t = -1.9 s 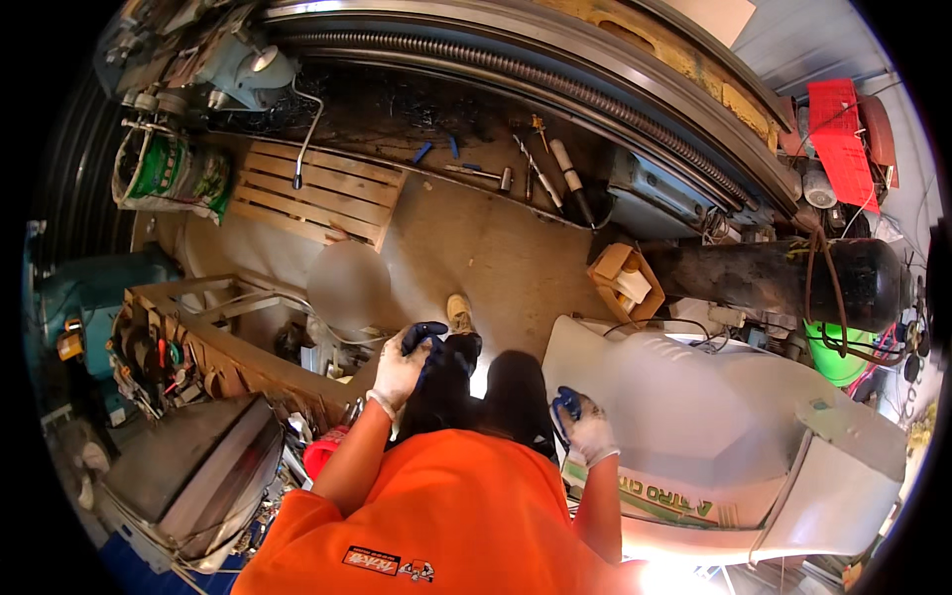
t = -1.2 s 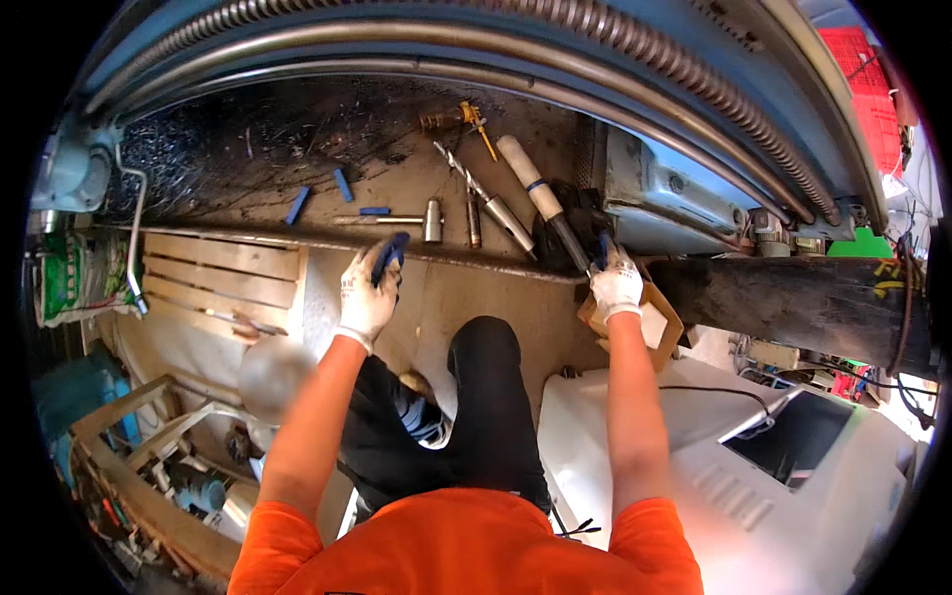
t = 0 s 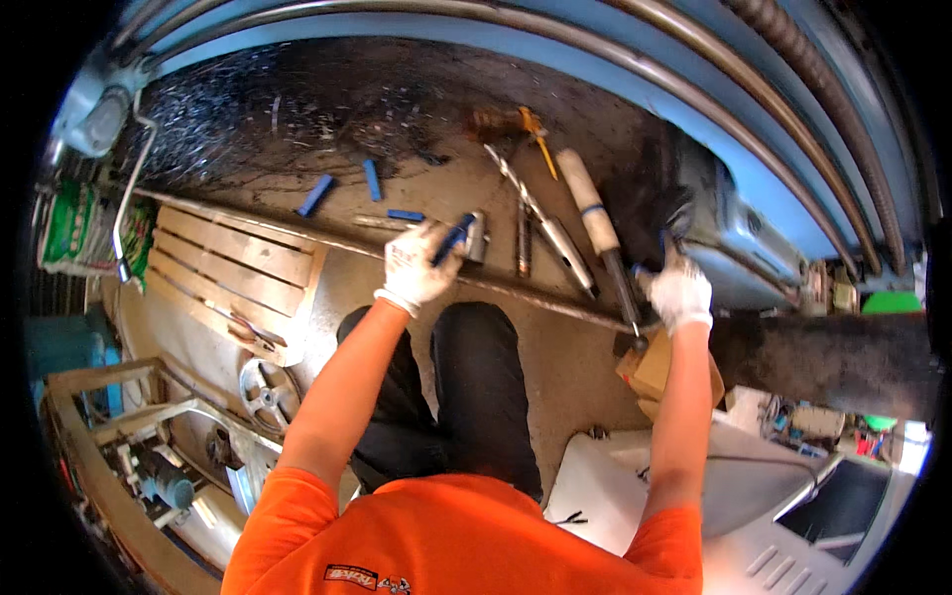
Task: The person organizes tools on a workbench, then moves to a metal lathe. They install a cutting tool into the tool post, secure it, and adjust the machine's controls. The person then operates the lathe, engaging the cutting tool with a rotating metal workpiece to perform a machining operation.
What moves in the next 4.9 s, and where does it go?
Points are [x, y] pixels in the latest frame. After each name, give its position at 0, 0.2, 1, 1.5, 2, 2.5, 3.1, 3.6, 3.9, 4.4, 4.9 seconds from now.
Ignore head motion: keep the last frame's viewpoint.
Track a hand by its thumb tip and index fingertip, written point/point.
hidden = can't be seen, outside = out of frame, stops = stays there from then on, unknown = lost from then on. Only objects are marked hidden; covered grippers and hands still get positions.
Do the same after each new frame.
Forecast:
dark rag: [654, 205] [629, 142] [629, 142] [629, 142] [629, 142] hidden hidden hidden hidden hidden hidden
oil can with yellow spout: [504, 122] [504, 122] [538, 106] [629, 145] [616, 126] [614, 123] hidden hidden hidden hidden hidden
left hand: [457, 243]/[455, 224] [470, 245]/[460, 227] [476, 247]/[471, 218] [478, 245]/[472, 220] [461, 251]/[456, 229] [479, 237]/[472, 210] [295, 492]/[267, 476] outside outside unknown
right hand: [643, 267]/[670, 241] [577, 198]/[592, 187] [555, 89]/[540, 85] [648, 146]/[631, 126] [598, 133]/[619, 122] [621, 163]/[633, 153] [383, 263]/[387, 215] [388, 255]/[412, 222] [383, 256]/[410, 228] [414, 256]/[420, 214] [253, 392]/[248, 363]

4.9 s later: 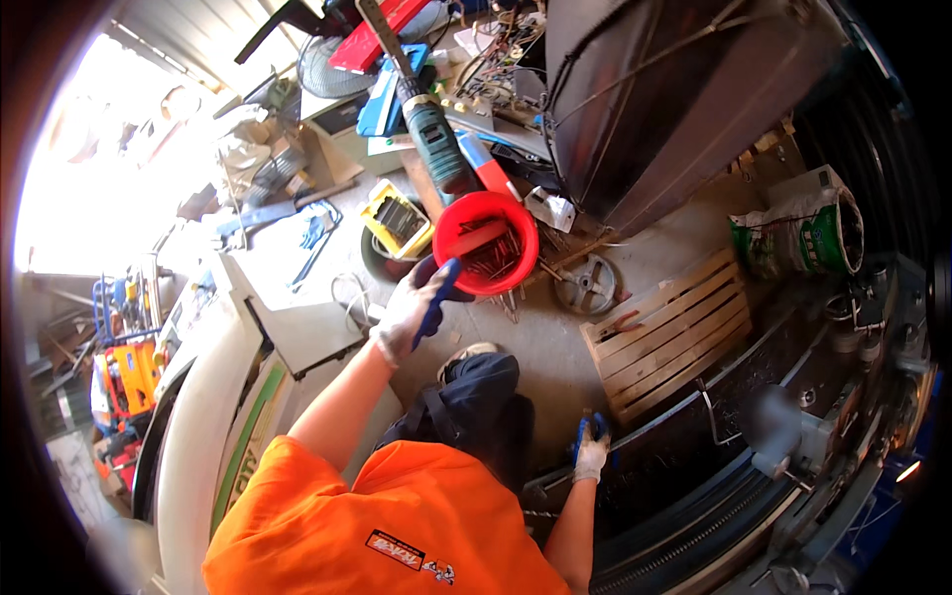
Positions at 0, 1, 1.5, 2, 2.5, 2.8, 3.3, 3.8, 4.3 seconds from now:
red plastic bucket: [485, 244] [456, 345] [477, 348] [489, 296] [473, 235] [448, 228] [479, 230] stops
small drill bit: hidden hidden hidden [498, 308] [592, 412] [646, 436] [689, 411] [497, 258] hidden
left hand: [449, 267]/[454, 261] [424, 374]/[415, 337] [436, 372]/[430, 332] [450, 306]/[458, 276] [436, 247]/[441, 235] [425, 239]/[426, 224] [431, 274]/[438, 254] [427, 276]/[443, 276] [455, 290]/[469, 277]
right hand: [584, 425]/[596, 420] [449, 369]/[458, 367] [458, 361]/[462, 359] [510, 329]/[511, 300] [625, 418]/[616, 387] [664, 440]/[659, 419] [707, 404]/[693, 382] [520, 254]/[498, 236] [591, 348]/[588, 338]

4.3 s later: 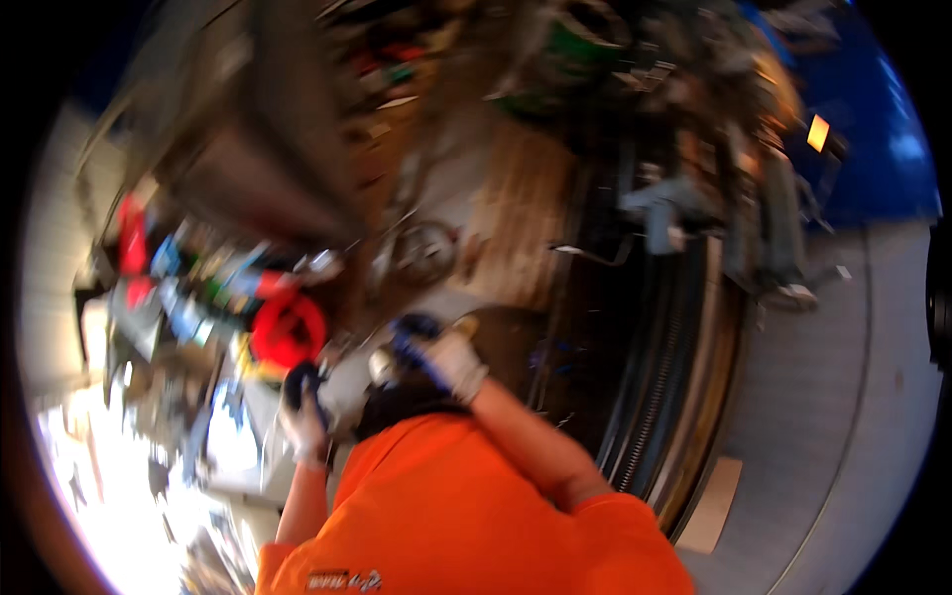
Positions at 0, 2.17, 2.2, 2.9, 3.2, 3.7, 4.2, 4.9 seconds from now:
T-handle chuck key: hidden hidden hidden [788, 170] [781, 150] [768, 146] stops
left hand: [309, 379]/[309, 364] [654, 71]/[654, 77] [653, 70]/[653, 76] [698, 74]/[697, 79] [687, 81]/[685, 87] stops
right hand: [399, 334]/[397, 326] [761, 182]/[758, 184] [767, 184]/[763, 186] [794, 172]/[790, 172] [783, 147]/[778, 151] [774, 141]/[771, 150] [769, 141]/[768, 153] [774, 134]/[772, 150]

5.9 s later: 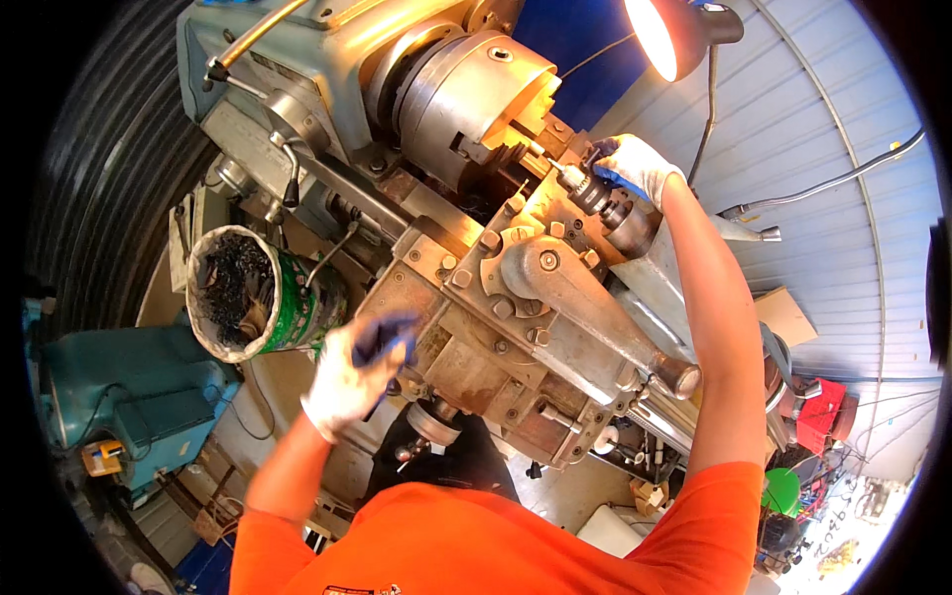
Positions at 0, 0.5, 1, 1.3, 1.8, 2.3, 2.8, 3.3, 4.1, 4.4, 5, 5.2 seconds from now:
T-handle chuck key: [592, 158] hidden hidden hidden hidden [721, 207] hidden hidden hidden [721, 384] [740, 371] [742, 364]
short metal bit: [552, 162] [564, 150] [573, 140] [573, 139] [595, 102] [758, 174] hidden hidden hidden hidden hidden hidden
left hand: [419, 345]/[423, 317] [552, 159]/[549, 157] [543, 160]/[541, 156] [541, 162]/[540, 158] [539, 171]/[532, 158] [496, 91]/[512, 102] [515, 463]/[518, 458] [629, 411]/[639, 427] [759, 325]/[749, 324] [742, 324]/[733, 314] [755, 323]/[744, 316] [762, 313]/[752, 314]
right hand: [601, 167]/[596, 158] [589, 152]/[586, 151] [591, 157]/[591, 155] [584, 155]/[582, 152] [596, 120]/[593, 121] [756, 202]/[736, 186] [568, 478]/[582, 454] [643, 477]/[664, 458] [784, 266]/[781, 260] [742, 261]/[740, 255] [732, 253]/[727, 246] [762, 295]/[763, 285]

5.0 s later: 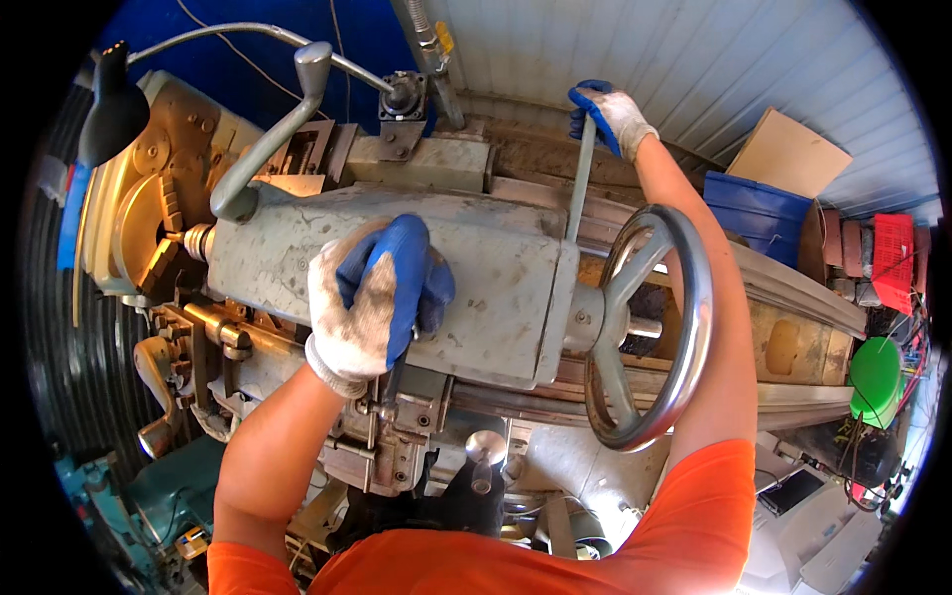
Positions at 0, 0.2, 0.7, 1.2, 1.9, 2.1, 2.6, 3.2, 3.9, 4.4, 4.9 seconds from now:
small drill bit: hidden hidden hidden hidden hidden hidden hidden hidden [382, 400] [342, 417] hidden
T-handle chuck key: [390, 387] [399, 367] [498, 385] [625, 398] [740, 417] [737, 455] [830, 398] [527, 419] [399, 417] [377, 416] [369, 423]
grey lathe tailstock with handwheel and drill chuck: [402, 275] [402, 275] [390, 272] [354, 293] [445, 288] [461, 297] [524, 276] [577, 294] stops
left hand: [396, 252]/[414, 238] [375, 225]/[411, 227] [714, 251]/[718, 298] [635, 346]/[722, 331] [738, 348]/[750, 358] [761, 351]/[764, 344] [852, 332]/[846, 322] [511, 358]/[562, 386] [343, 353]/[385, 341] [298, 393]/[338, 362] [316, 376]/[300, 352]
right hand: [576, 94]/[571, 89] [656, 126]/[657, 108] [614, 378]/[640, 355] [558, 406]/[589, 342] [586, 440]/[600, 399] [610, 437]/[622, 391] [726, 403]/[761, 365] [737, 481]/[778, 435] [457, 407]/[448, 366] [377, 429]/[378, 409] [367, 432]/[369, 428]

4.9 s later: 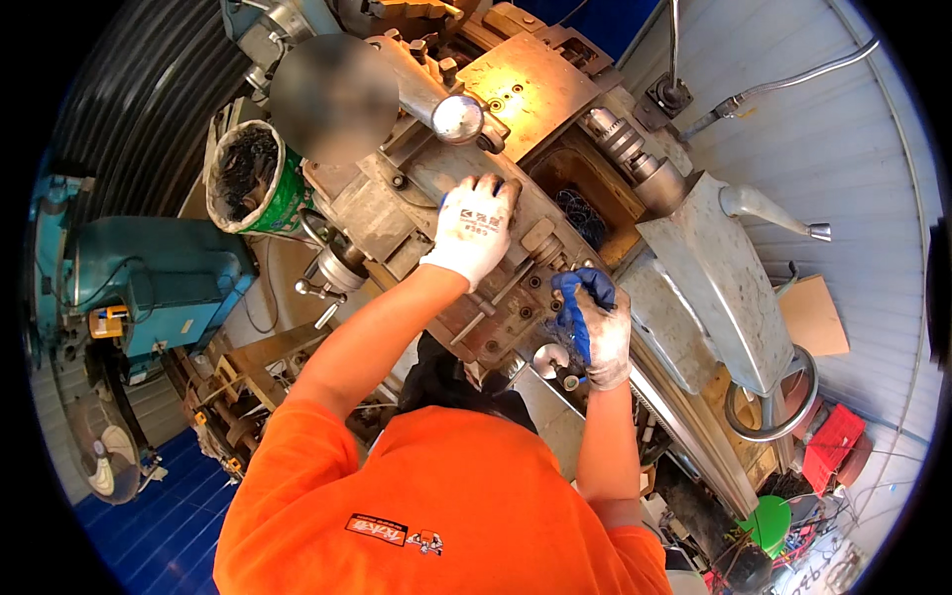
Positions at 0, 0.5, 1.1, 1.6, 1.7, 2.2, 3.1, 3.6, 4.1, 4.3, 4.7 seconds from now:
T-handle chuck key: [573, 277] [580, 250] [574, 227] [624, 200] [634, 194] [679, 171] [631, 119] [643, 124] [635, 111] [643, 121] [638, 111]
left hand: [506, 214]/[509, 186] [505, 225]/[502, 185] [507, 226]/[503, 190] [575, 181]/[589, 175] [581, 152]/[592, 152] [567, 92]/[574, 90] [583, 100]/[590, 98] [583, 104]/[591, 101] stops
right hand: [568, 284]/[564, 282] [576, 266]/[572, 270] [570, 246]/[571, 251] [588, 217]/[602, 198] [598, 197]/[618, 180] [691, 136]/[679, 148] [640, 113]/[630, 100] [644, 103]/[652, 107] [634, 97]/[618, 78] [664, 111]/[644, 92] [671, 106]/[656, 94]

